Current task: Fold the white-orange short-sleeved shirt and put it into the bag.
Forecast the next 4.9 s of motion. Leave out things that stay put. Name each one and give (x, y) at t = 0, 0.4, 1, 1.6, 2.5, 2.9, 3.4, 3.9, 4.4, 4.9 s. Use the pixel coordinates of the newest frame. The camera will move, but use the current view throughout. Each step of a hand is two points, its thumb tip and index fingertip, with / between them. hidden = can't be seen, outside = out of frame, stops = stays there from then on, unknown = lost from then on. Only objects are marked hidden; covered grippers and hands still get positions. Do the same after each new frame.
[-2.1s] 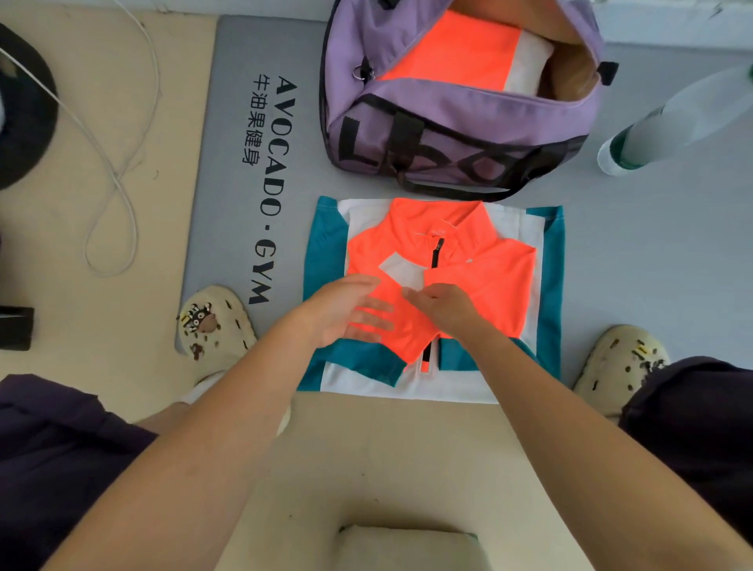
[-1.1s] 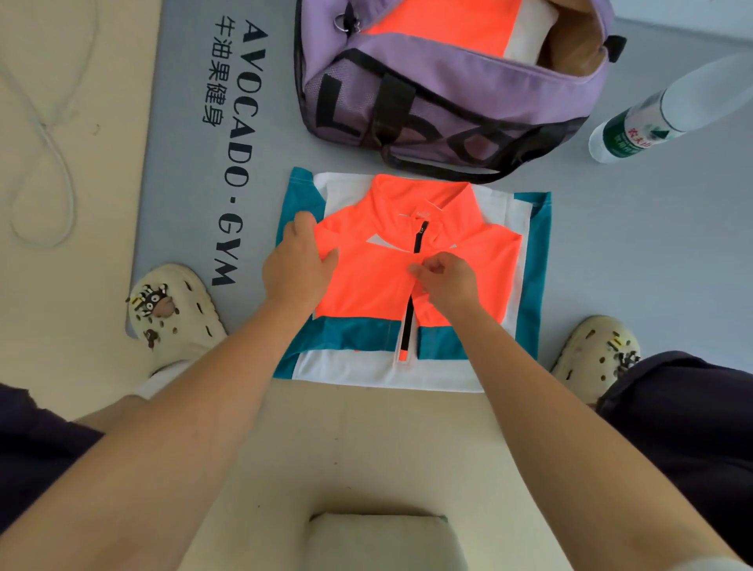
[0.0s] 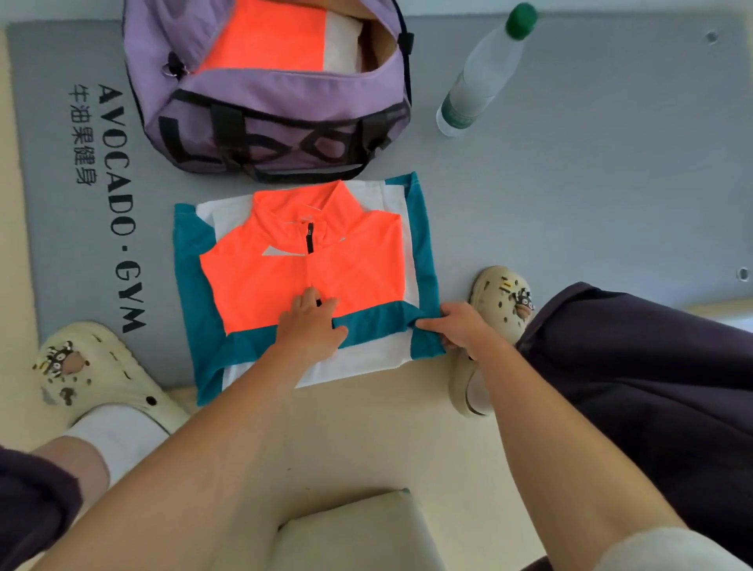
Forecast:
white, orange and teal shirt: (309, 285) (304, 284) (296, 285) (253, 296) (242, 300) (282, 302) (325, 292) (315, 258) stops
left hand: (342, 324)/(335, 307) (412, 296)/(397, 302) (365, 299)/(359, 303) (250, 312)/(245, 324) (204, 329)/(196, 341) (282, 269)/(292, 241) (304, 245)/(287, 234) (289, 260)/(276, 264) (301, 308)/(283, 263) (277, 255)/(257, 222)
right hand: (414, 325)/(422, 322) (395, 321)/(384, 313) (371, 228)/(384, 228) (235, 248)/(245, 240) (286, 309)/(298, 314) (325, 285)/(327, 281) (365, 260)/(369, 250) (389, 241)/(408, 247) (379, 274)/(396, 280) (326, 244)/(337, 214)

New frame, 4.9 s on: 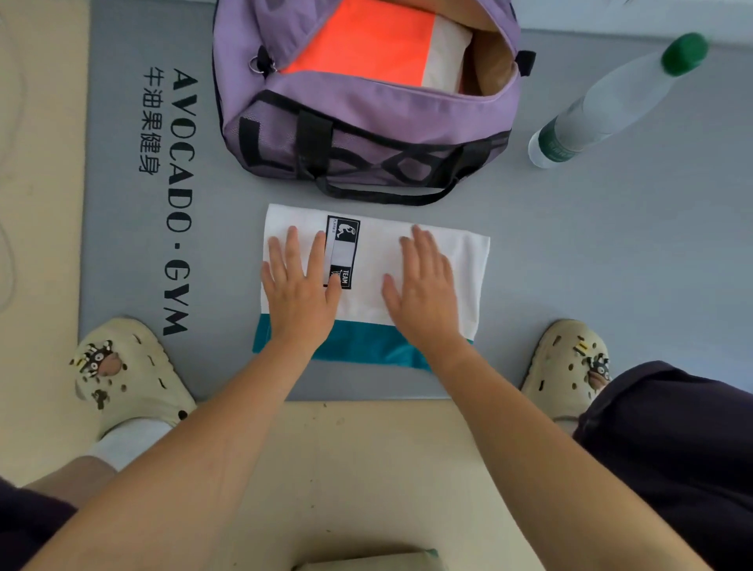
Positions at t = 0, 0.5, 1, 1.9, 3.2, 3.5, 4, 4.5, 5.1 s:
white, orange and teal shirt: (371, 288) (370, 285) (350, 302) (373, 341) (362, 290) (355, 273) (352, 274) (368, 317) (362, 300)
left hand: (334, 276)/(318, 237) (337, 276)/(317, 239) (343, 273)/(344, 233) (343, 329)/(327, 347) (317, 270)/(283, 231) (327, 270)/(318, 234) (319, 267)/(307, 252) (316, 263)/(316, 265) (336, 293)/(326, 299)
right hand: (391, 273)/(407, 241) (463, 246)/(487, 220) (392, 277)/(408, 283) (421, 338)/(447, 346) (437, 268)/(444, 251) (419, 276)/(416, 236) (422, 270)/(425, 246) (435, 245)/(436, 256) (404, 287)/(414, 305)

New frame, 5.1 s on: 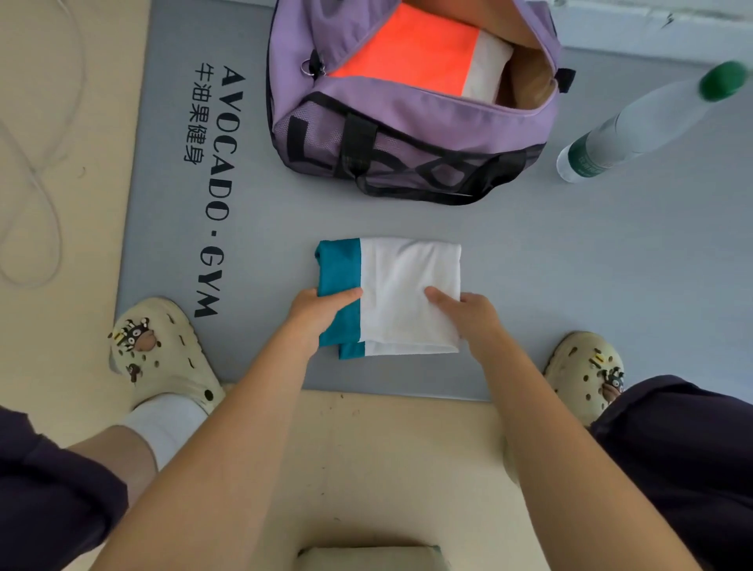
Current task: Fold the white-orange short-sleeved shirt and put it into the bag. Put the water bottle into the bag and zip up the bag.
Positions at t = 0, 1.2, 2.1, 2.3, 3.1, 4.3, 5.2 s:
white, orange and teal shirt: (389, 297) (419, 30) outside outside (431, 23) (377, 167) (377, 167)
purple duffel bag: (413, 99) (413, 99) (420, 61) (419, 70) (417, 83) (440, 58) (440, 187)
clear water bottle with green cap: (646, 125) (646, 125) (646, 125) (646, 125) (646, 125) (646, 125) (622, 172)
left hand: (363, 289)/(351, 294) (370, 31)/(355, 29) (351, 51)/(278, 93) (347, 34)/(293, 17) (398, 49)/(375, 12) outside (604, 172)/(598, 196)
right hand: (428, 289)/(436, 306) (471, 49)/(471, 60) (507, 66)/(557, 98) (523, 37)/(547, 36) (471, 31)/(506, 39) (588, 15)/outside (663, 170)/(692, 162)

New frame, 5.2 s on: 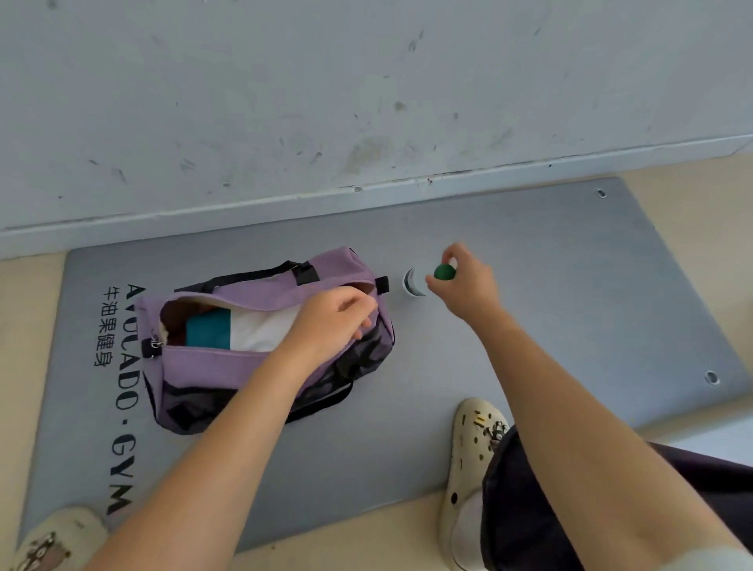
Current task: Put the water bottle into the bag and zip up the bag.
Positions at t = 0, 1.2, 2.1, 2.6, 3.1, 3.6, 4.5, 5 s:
purple duffel bag: (265, 341) (232, 366) (269, 337) (269, 336) (264, 338) (268, 336) (269, 335) (262, 336)
clear water bottle with green cap: (427, 278) (312, 358) (287, 319) (283, 319) (283, 332) (301, 314) (282, 293) (283, 344)
left hand: (368, 300)/(375, 314) (200, 352)/(221, 360) (262, 408)/(261, 425) (261, 407)/(262, 420) (264, 408)/(261, 420) (263, 355)/(254, 338) (262, 377)/(270, 397) (255, 384)/(265, 397)
right hand: (431, 277)/(445, 269) (272, 426)/(280, 380) (263, 352)/(271, 339) (264, 354)/(266, 341) (262, 360)/(269, 356) (281, 345)/(280, 340) (258, 344)/(259, 315) (258, 386)/(259, 350)

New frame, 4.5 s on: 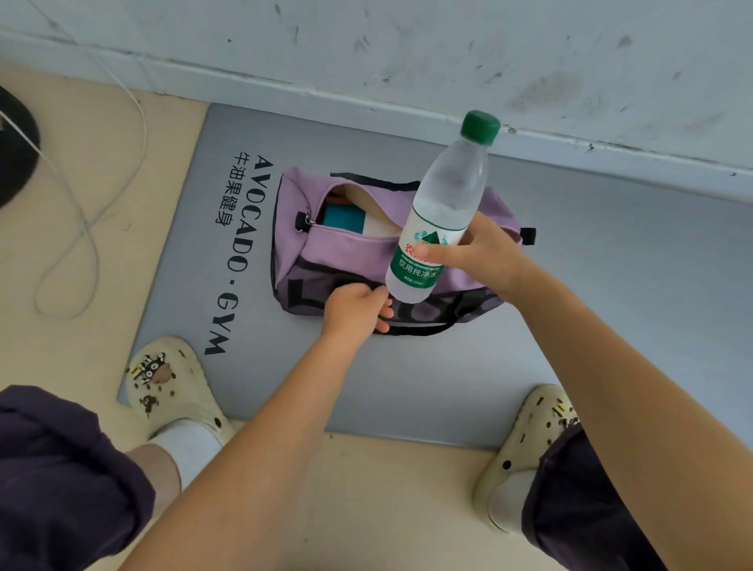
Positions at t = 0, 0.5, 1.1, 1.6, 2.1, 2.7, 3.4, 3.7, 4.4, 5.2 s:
purple duffel bag: (394, 250) (392, 248) (389, 255) (387, 257) (383, 254) (381, 249) (358, 249) (358, 251) (381, 253) (385, 251)
clear water bottle with green cap: (439, 211) (416, 262) (412, 289) (403, 297) (400, 308) (392, 312) stops
left hand: (385, 287)/(388, 308) (381, 290)/(390, 306) (369, 259)/(369, 253) (381, 277)/(362, 289) (353, 259)/(344, 271) (321, 234)/(317, 233) (272, 222)/(276, 222) (285, 230)/(279, 225) (428, 235)/(414, 230) (414, 250)/(413, 256)
right hand: (415, 251)/(415, 224) (398, 293)/(400, 259) (400, 289)/(409, 276) (394, 274)/(405, 233) (398, 294)/(412, 286) (336, 240)/(331, 243) (282, 219)/(293, 221) (302, 231)/(300, 223) (434, 257)/(433, 257) (479, 267)/(481, 269)

